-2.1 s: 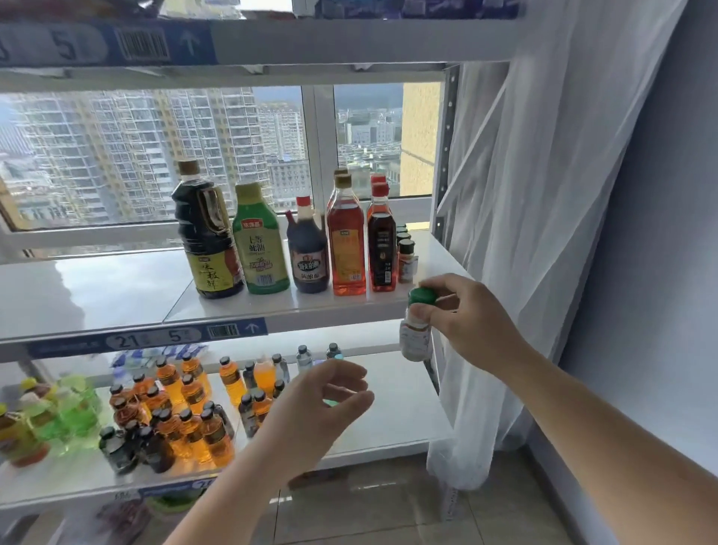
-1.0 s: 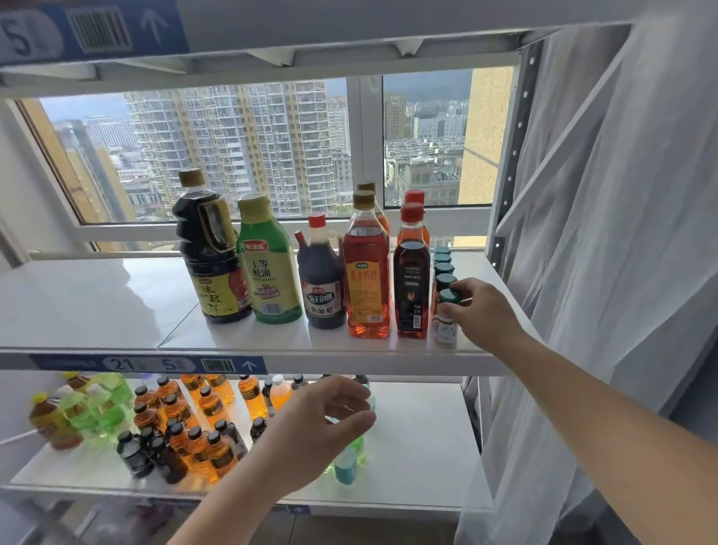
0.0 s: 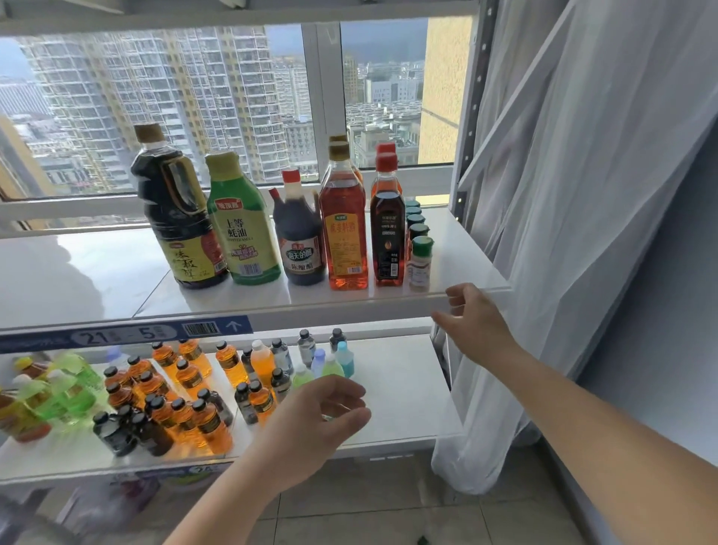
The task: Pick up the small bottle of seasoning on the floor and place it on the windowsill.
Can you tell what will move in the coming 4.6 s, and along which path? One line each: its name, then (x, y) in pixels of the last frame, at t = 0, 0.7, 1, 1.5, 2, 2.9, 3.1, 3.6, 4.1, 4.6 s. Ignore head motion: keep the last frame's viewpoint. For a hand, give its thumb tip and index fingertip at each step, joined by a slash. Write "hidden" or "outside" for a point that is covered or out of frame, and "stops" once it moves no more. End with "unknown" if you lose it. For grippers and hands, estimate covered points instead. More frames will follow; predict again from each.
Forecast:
green-capped bottle of orange-brown seasoning: hidden outside outside outside outside outside outside outside (385, 535) (404, 504)
green-capped bottle of beige seasoning: hidden outside outside outside outside outside outside outside (404, 542) (421, 513)
left hand: (368, 407)/(366, 395) (361, 535)/(358, 520) outside outside outside outside outside outside outside/(376, 532) (409, 525)/(405, 505)
right hand: (434, 312)/(447, 293) (469, 495)/(474, 465) outside/(502, 536) outside outside outside outside outside outside/(405, 544) (416, 523)/(419, 517)

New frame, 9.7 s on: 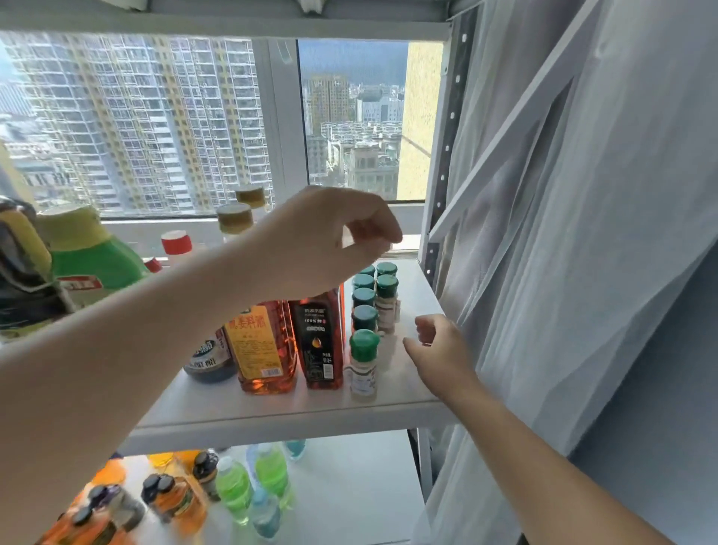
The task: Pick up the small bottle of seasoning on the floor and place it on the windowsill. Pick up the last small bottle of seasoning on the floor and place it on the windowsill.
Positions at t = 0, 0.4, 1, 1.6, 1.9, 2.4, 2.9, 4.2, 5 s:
right hand: (408, 340)/(416, 322) (425, 403)/(426, 385) outside outside outside outside outside outside outside

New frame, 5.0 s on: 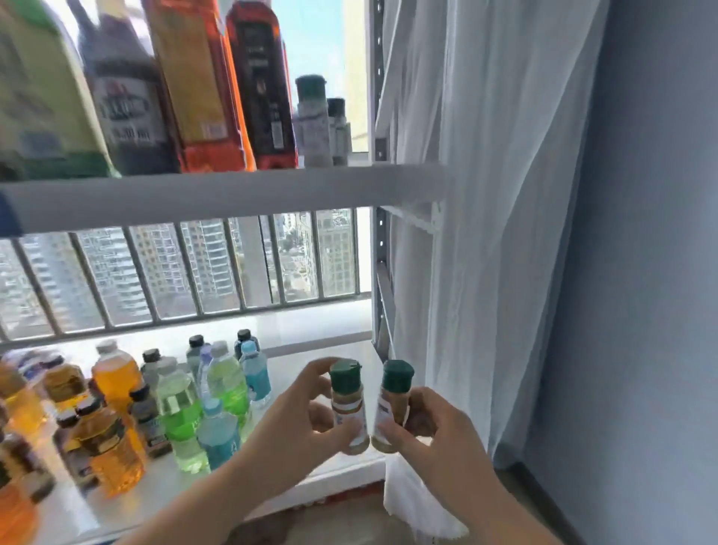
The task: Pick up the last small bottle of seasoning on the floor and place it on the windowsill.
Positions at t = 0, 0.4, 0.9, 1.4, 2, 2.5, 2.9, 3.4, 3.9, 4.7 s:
seasoning bottle with dark green cap and white label: (349, 407) (335, 91) outside outside (344, 47) (339, 90) (339, 105) (337, 92) stops
green-capped bottle of brown seasoning: (392, 406) (395, 132) outside (371, 6) (377, 95) (365, 129) (360, 152) (350, 166) (345, 171) (345, 171)
left hand: (357, 424)/(351, 368) (346, 183)/(341, 103) outside outside (351, 66)/(355, 68) (344, 97)/(346, 99) (342, 104)/(340, 106) (321, 62)/(321, 74) outside/(350, 22) (319, 168)/(324, 177)
right hand: (381, 425)/(389, 412) (375, 197)/(387, 192) outside (357, 17)/(361, 11) (367, 85)/(372, 81) (361, 115)/(362, 107) (353, 128)/(358, 127) (337, 134)/(353, 133) (356, 137)/(370, 134) (411, 201)/(411, 197)

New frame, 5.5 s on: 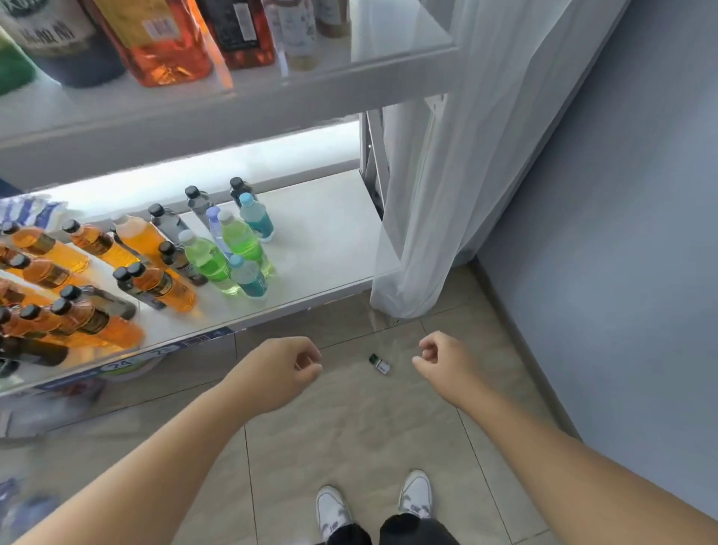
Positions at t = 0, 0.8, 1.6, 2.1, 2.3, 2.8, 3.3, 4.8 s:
small seasoning bottle with bright green cap: (380, 364) (380, 364) (377, 368) (352, 348) (348, 338) (344, 319) (354, 236) outside
left hand: (318, 364)/(319, 364) (348, 377)/(347, 376) (343, 376)/(341, 374) (352, 341)/(347, 336) (352, 326)/(346, 322) (340, 300)/(343, 290) (354, 208)/(359, 180) outside
right hand: (415, 360)/(420, 350) (389, 375)/(393, 368) (385, 374)/(389, 369) (352, 355)/(357, 349) (347, 343)/(351, 336) (336, 326)/(340, 312) (337, 252)/(333, 244) (316, 4)/(341, 13)

